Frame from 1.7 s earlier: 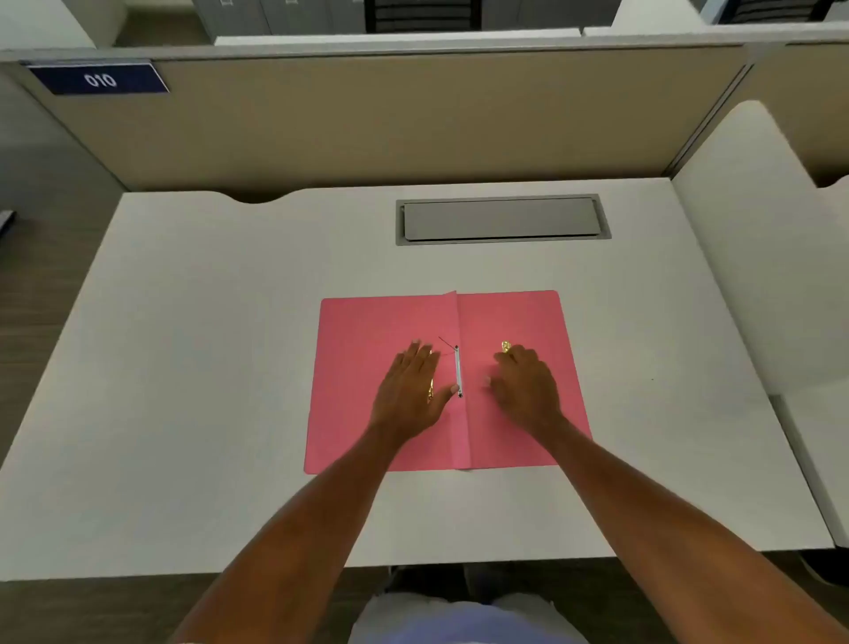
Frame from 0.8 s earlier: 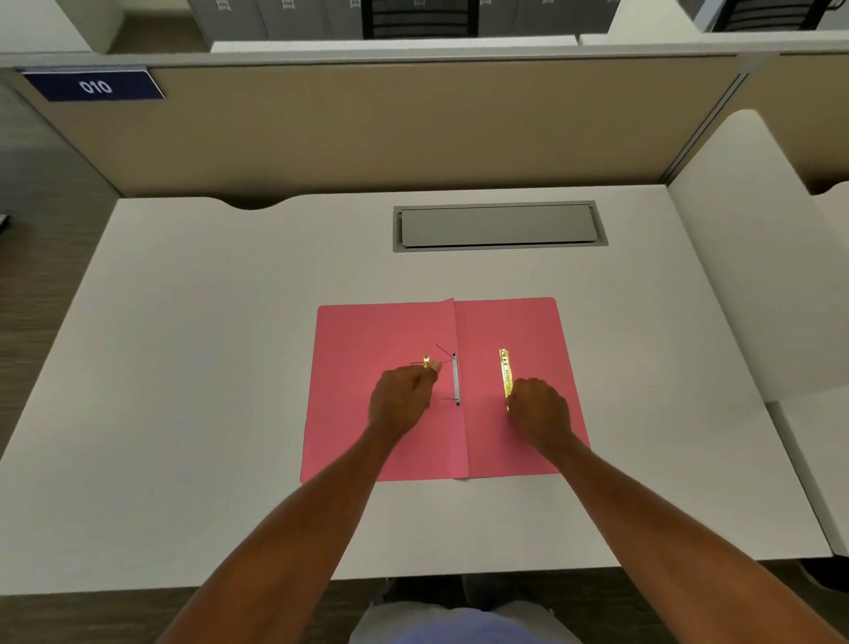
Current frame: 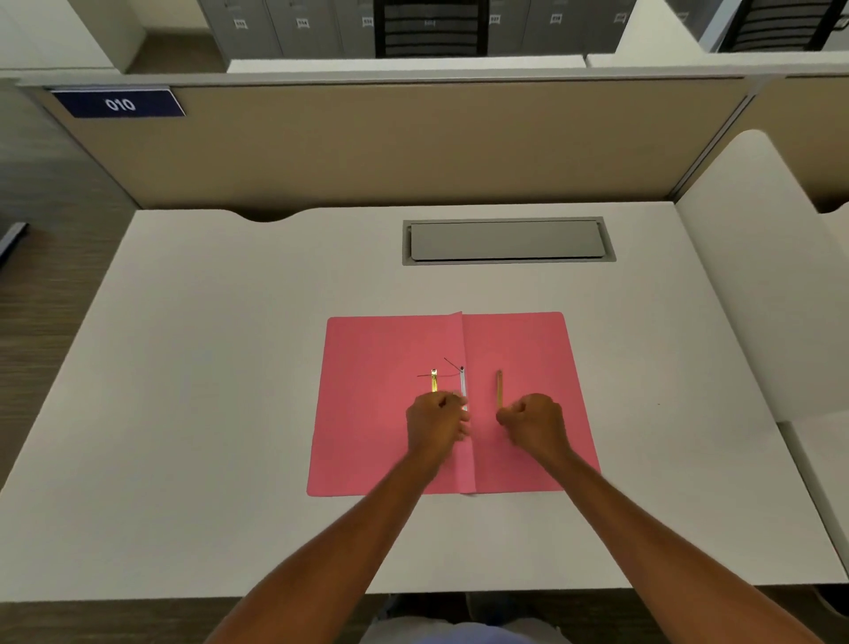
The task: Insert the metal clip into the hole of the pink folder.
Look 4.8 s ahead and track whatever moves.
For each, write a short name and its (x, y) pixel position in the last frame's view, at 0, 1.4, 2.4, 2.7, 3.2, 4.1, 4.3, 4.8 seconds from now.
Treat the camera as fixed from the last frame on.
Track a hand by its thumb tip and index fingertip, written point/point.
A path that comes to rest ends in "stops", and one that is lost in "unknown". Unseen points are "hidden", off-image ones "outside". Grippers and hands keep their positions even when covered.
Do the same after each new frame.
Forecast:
gold metal clip bar: (500, 397) (459, 381) stops
left hand: (455, 404)/(469, 407) (436, 374)/(445, 363) (453, 380)/(459, 373) (446, 410)/(453, 409) (458, 417)/(462, 412) stops
right hand: (506, 418)/(511, 433) (467, 396)/(459, 392) (472, 403)/(466, 402) (467, 400)/(464, 401) (462, 397)/(463, 397) (465, 394)/(467, 393) stops

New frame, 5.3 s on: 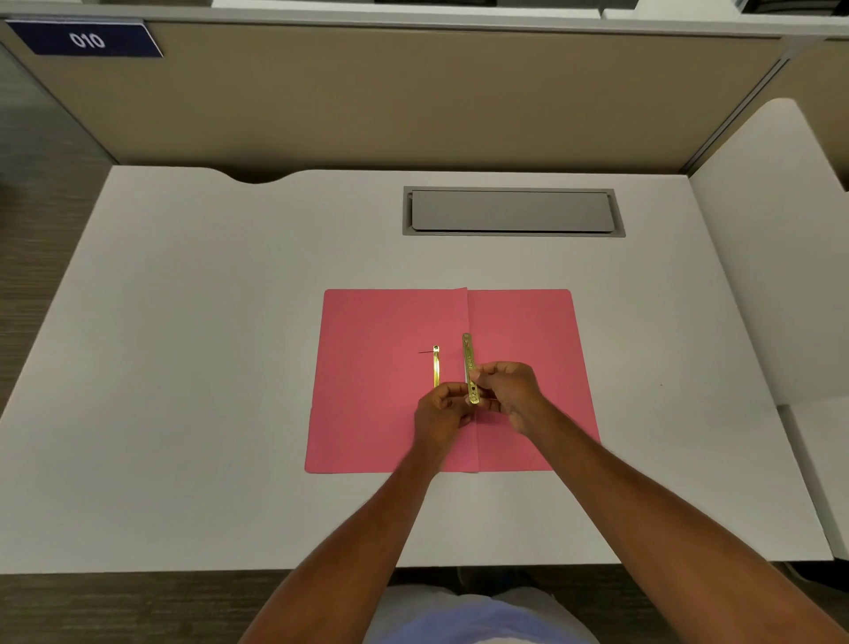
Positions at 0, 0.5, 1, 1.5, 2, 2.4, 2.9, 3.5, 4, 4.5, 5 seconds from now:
left hand: (472, 405)/(470, 396) (469, 400)/(471, 397) (465, 399)/(472, 396) (465, 398)/(468, 392) (457, 397)/(461, 396) (447, 397)/(451, 372) (459, 391)/(463, 357) (460, 389)/(464, 355) (461, 389)/(461, 354) (470, 386)/(463, 354) (470, 385)/(462, 354)
right hand: (472, 378)/(473, 377) (473, 376)/(472, 376) (473, 378)/(471, 377) (472, 381)/(472, 378) (471, 384)/(473, 383) (471, 384)/(477, 382) (474, 384)/(478, 383) (460, 400)/(462, 409) (480, 411)/(474, 410) (483, 405)/(478, 400) (477, 420)/(472, 412)

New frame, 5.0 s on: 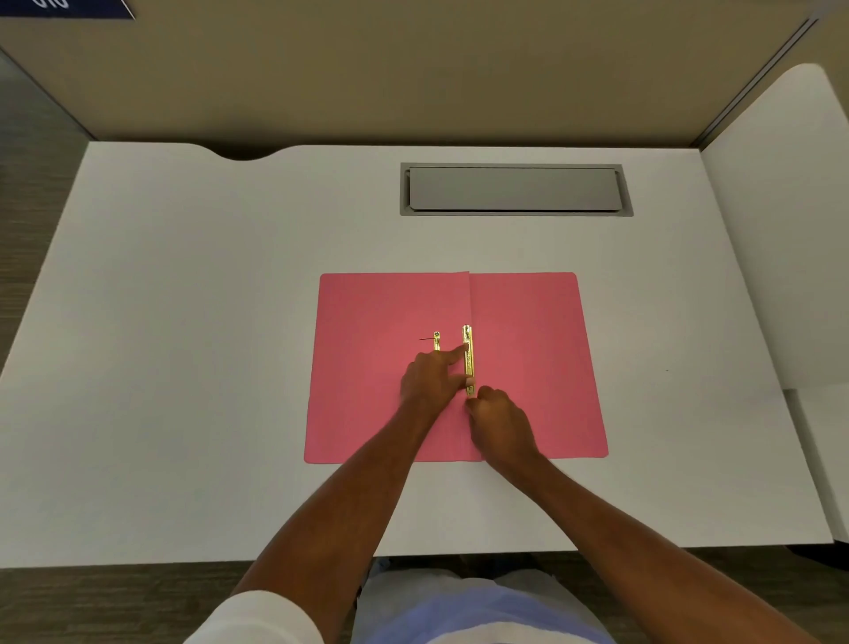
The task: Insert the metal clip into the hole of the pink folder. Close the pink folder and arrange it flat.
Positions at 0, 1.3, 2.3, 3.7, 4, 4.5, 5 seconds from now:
left hand: (472, 373)/(464, 341) (448, 374)/(459, 344) (469, 368)/(461, 342) (342, 421)/(314, 401) (332, 414)/(308, 397) (318, 391)/(319, 415) (345, 382)/(348, 383)
right hand: (478, 408)/(473, 399) (475, 325)/(466, 327) (486, 330)/(483, 328) (473, 430)/(472, 396) (474, 422)/(470, 390) (475, 422)/(472, 390) (456, 438)/(459, 398)

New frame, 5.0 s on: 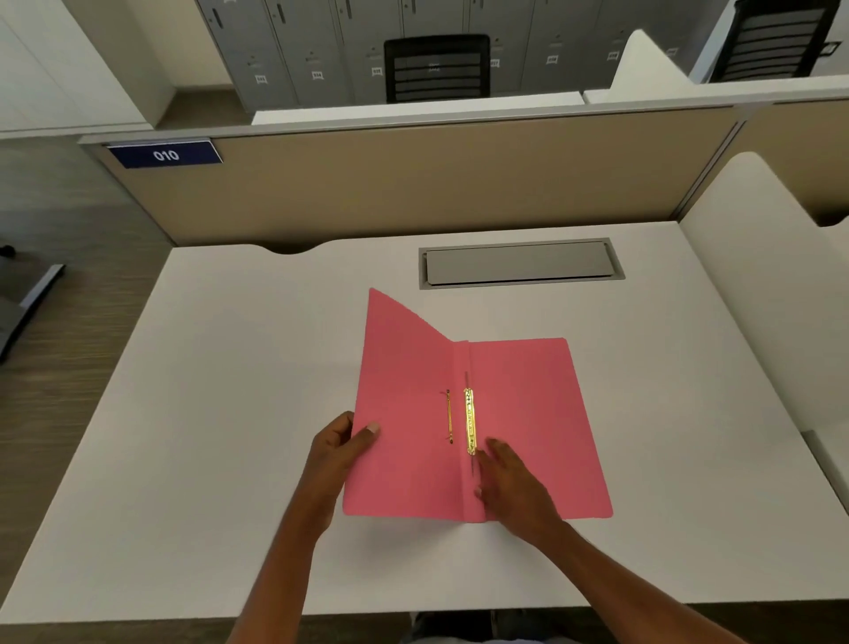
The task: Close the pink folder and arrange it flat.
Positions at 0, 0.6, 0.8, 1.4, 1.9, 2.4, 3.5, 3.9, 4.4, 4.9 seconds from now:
pink folder: (471, 418) (511, 421) (518, 421) (527, 429) (524, 431) (523, 434) (460, 375) (412, 318) (387, 299) (382, 286)
left hand: (376, 422)/(379, 426) (476, 437)/(478, 424) (499, 463)/(481, 428) (496, 488)/(483, 444) (493, 489)/(483, 445) (467, 458)/(451, 439) (417, 428)/(399, 393) (368, 364)/(350, 346) (342, 337)/(332, 322) (340, 320)/(328, 306)
right hand: (479, 485)/(479, 447) (540, 408)/(510, 418) (546, 403)/(530, 409) (574, 441)/(573, 433) (548, 489)/(563, 456) (544, 485)/(559, 451) (514, 437)/(542, 410) (471, 383)/(469, 379) (439, 351)/(436, 347) (435, 336)/(424, 335)

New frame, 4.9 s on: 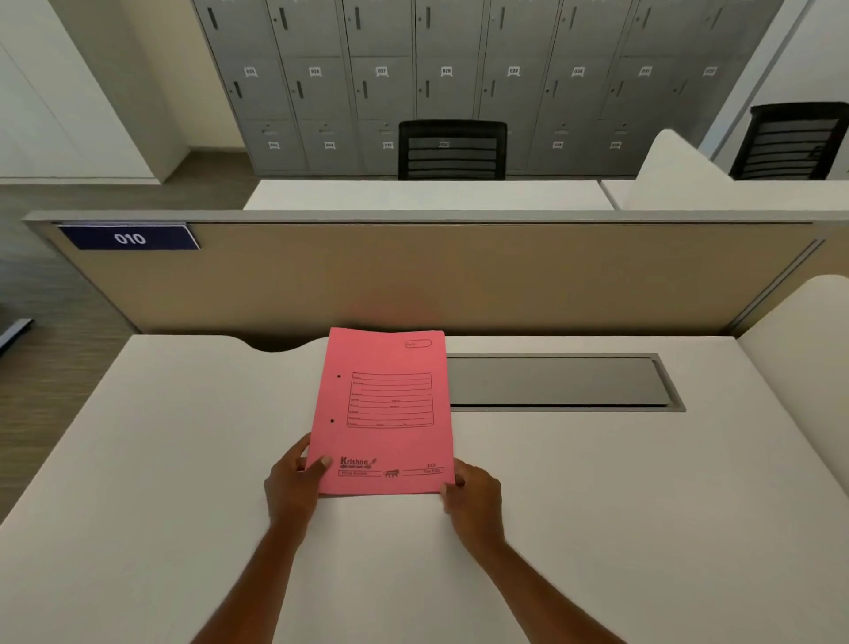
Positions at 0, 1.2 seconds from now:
left hand: (325, 456)/(312, 433) (347, 467)/(308, 442)
right hand: (451, 488)/(437, 487) (422, 477)/(451, 436)

